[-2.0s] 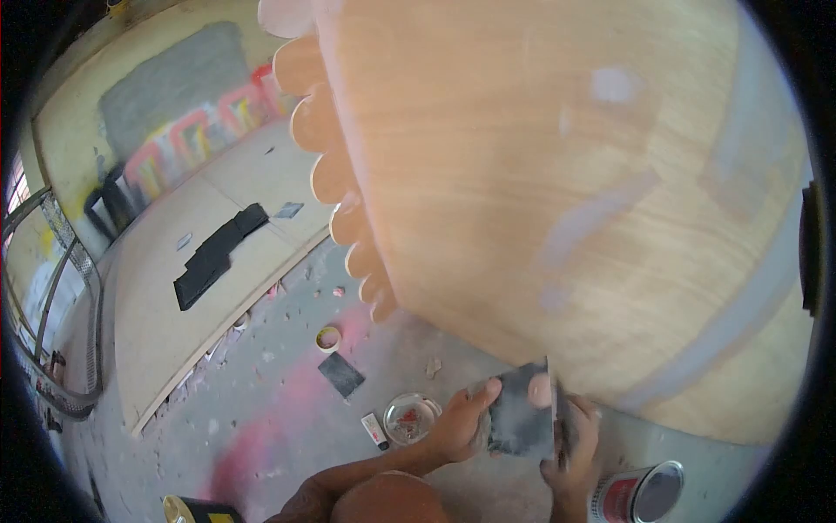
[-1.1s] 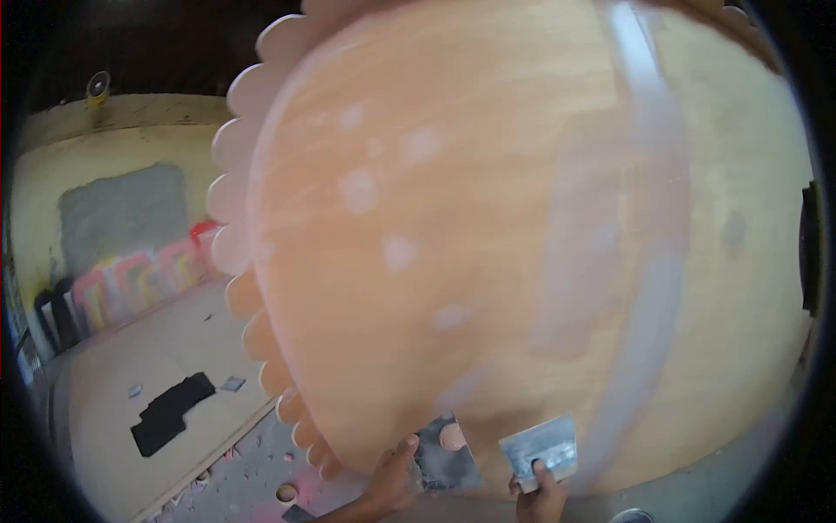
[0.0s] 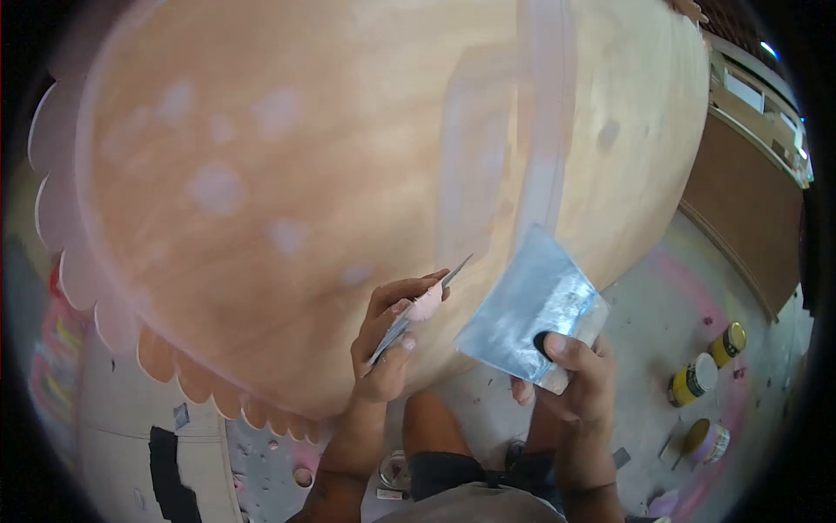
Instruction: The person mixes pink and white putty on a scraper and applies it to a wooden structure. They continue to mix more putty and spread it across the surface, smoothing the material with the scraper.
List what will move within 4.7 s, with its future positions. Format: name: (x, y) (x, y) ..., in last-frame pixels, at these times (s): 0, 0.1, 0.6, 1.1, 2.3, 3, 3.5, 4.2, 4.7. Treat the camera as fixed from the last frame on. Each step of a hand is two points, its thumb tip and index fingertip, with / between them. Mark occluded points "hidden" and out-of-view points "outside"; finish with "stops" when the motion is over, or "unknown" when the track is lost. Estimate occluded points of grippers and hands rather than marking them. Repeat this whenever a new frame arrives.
dark metal putty scraper: (413, 315) (406, 320) (369, 362) (376, 373) (394, 374) (459, 372) (464, 369) (443, 347) (426, 328)
shiny steel putty scraper: (533, 311) (522, 311) (542, 101) outside outside outside (494, 3) (484, 225) outside
left hand: (411, 336)/(415, 297) (407, 337)/(411, 297) (375, 368)/(372, 337) (388, 379)/(384, 351) (390, 382)/(386, 359) (434, 358)/(444, 340) (435, 357)/(454, 342) (381, 339)/(426, 303) (378, 327)/(401, 303)
right hand: (554, 335)/(526, 311) (551, 333)/(518, 312) (533, 142)/(515, 134) unknown

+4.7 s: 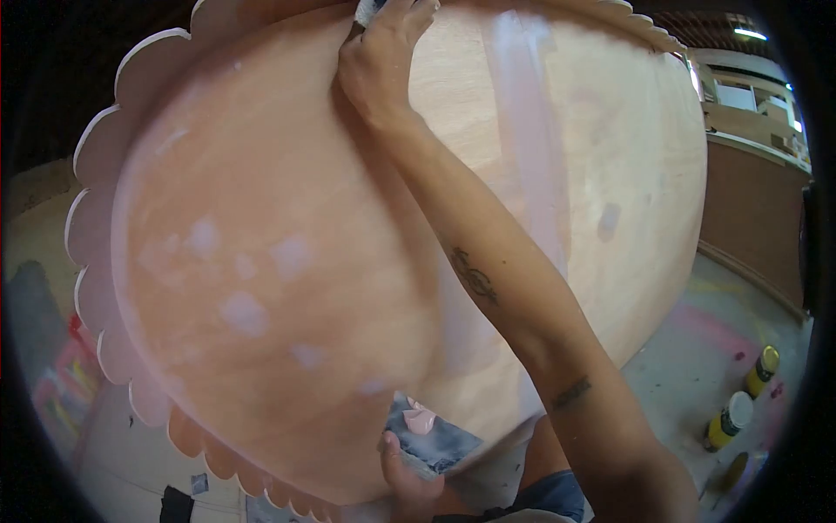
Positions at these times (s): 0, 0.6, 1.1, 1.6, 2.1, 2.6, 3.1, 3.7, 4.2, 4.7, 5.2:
dark metal putty scraper: (427, 437) (423, 429) (384, 381) (386, 397) (334, 447) (305, 459) (325, 448) (396, 426) (454, 410) (458, 409) (461, 408)
shiny steel putty scraper: (368, 12) (482, 385) (518, 272) (448, 351) (326, 45) (236, 38) (301, 33) (434, 433) hidden hidden hidden
left hand: (382, 436)/(405, 415) (381, 422)/(407, 394) (376, 412)/(359, 375) (397, 404)/(381, 372) (346, 456)/(333, 425) (318, 470)/(299, 445) (332, 464)/(307, 439) (340, 423)/(380, 393) (411, 410)/(438, 383) unknown
right hand: (382, 6)/outside (458, 387)/(428, 365) (540, 291)/(513, 272) (467, 344)/(440, 341) (309, 60)/(320, 25) (254, 19)/outside (296, 20)/outside (429, 444)/(391, 427) outside unknown

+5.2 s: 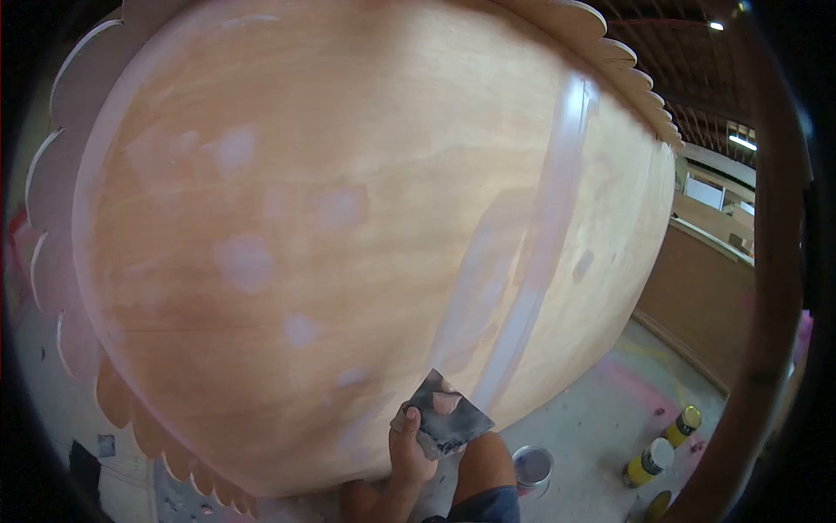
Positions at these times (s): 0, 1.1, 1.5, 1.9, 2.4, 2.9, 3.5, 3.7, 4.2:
dark metal putty scraper: (441, 416) (439, 417) (456, 415) (518, 408) (540, 340) (528, 345) (448, 382) (435, 389) (426, 395)
shiny steel putty scraper: hidden hidden (510, 438) (562, 430) (603, 336) (592, 323) (625, 100) (602, 65) (609, 87)
left hand: (412, 411)/(431, 398) (410, 408)/(425, 395) (431, 405)/(460, 389) (489, 393)/(507, 385) (530, 354)/(519, 329) (523, 361)/(539, 336) (456, 405)/(421, 370) (442, 409)/(410, 380) (432, 417)/(399, 387)
right hand: outside outside (509, 447)/(507, 417) (568, 393)/(544, 395) (628, 330)/(605, 335) (609, 316)/(588, 321) (623, 98)/(613, 83) (611, 61)/(611, 55) (611, 83)/(601, 73)

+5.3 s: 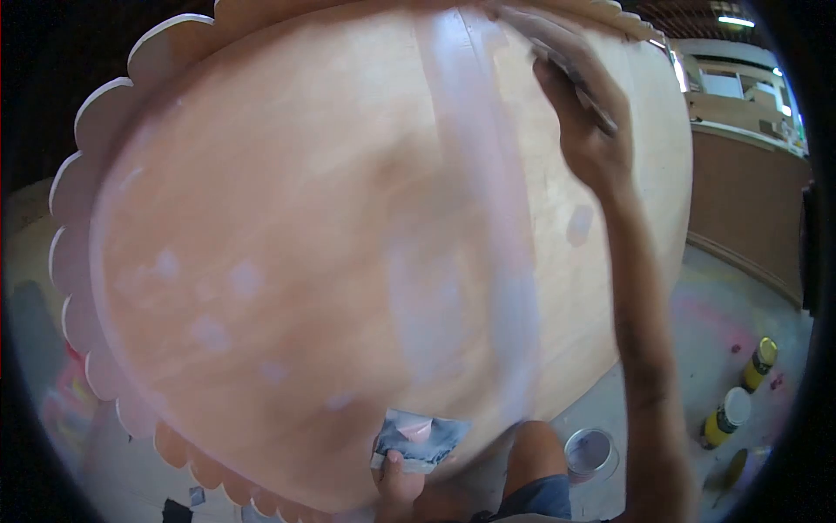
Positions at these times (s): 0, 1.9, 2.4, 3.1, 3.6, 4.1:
dark metal putty scraper: (418, 442) (434, 441) (408, 403) (394, 432) (420, 429) hidden
shiny steel putty scraper: (575, 89) hidden (402, 463) (464, 267) (357, 25) hidden
left hand: (394, 457)/(387, 423) (418, 447)/(431, 429) (396, 434)/(422, 413) (366, 421)/(387, 400) (393, 418)/(414, 400) unknown
right hand: (534, 73)/(519, 27) outside (413, 478)/(388, 451) (489, 283)/(435, 266) (380, 14)/(332, 23) unknown

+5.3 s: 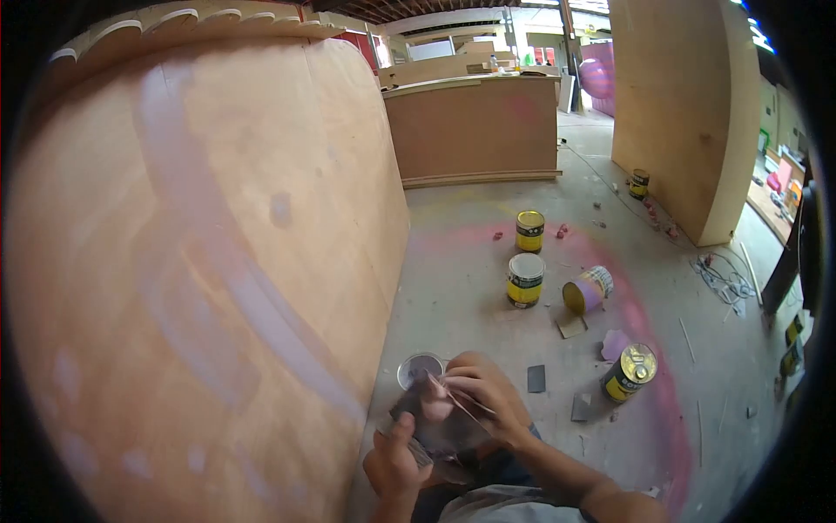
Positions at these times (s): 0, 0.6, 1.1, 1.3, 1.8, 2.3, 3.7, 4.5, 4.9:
dark metal putty scraper: (432, 421) (467, 363) (502, 300) (495, 289) (509, 293) (472, 260) (484, 276) (484, 272) (488, 270)
shiny steel putty scraper: (472, 412) (493, 347) (544, 283) (513, 289) (516, 255) (509, 265) (506, 264) (526, 258) (514, 267)
left hand: (399, 416)/(406, 400) (445, 359)/(446, 349) (491, 302)/(492, 301) (481, 290)/(484, 288) (499, 292)/(507, 281) (459, 268)/(469, 268) (471, 278)/(474, 278) (471, 272)/(478, 270) (473, 272)/(482, 275)
right hand: (458, 406)/(445, 393) (499, 355)/(479, 332) (528, 307)/(529, 297) (520, 291)/(513, 290) (515, 265)/(504, 271) (520, 259)/(515, 263) (506, 267)/(496, 254) (525, 289)/(523, 282) (523, 282)/(522, 274)

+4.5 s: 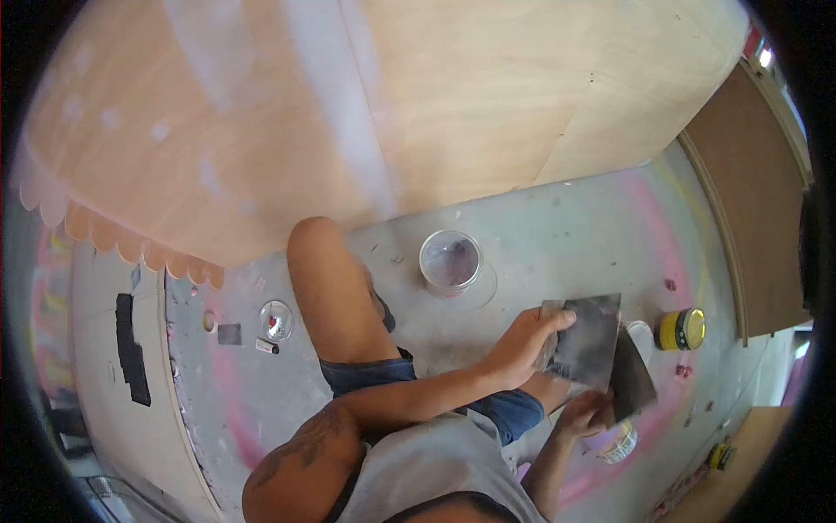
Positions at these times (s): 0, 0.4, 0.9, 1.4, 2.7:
dark metal putty scraper: (580, 340) (583, 350) (579, 343) (603, 404) (570, 289)
shiny steel putty scraper: (631, 377) (617, 360) (613, 390) (628, 340) (601, 344)
left hand: (573, 319)/(585, 325) (571, 325)/(576, 336) (570, 321)/(580, 331) (587, 387)/(595, 363) (548, 289)/(559, 278)
right hand: (584, 387)/(597, 379) (595, 381)/(608, 375) (587, 381)/(600, 373) (626, 380)/(621, 367) (589, 369)/(595, 356)

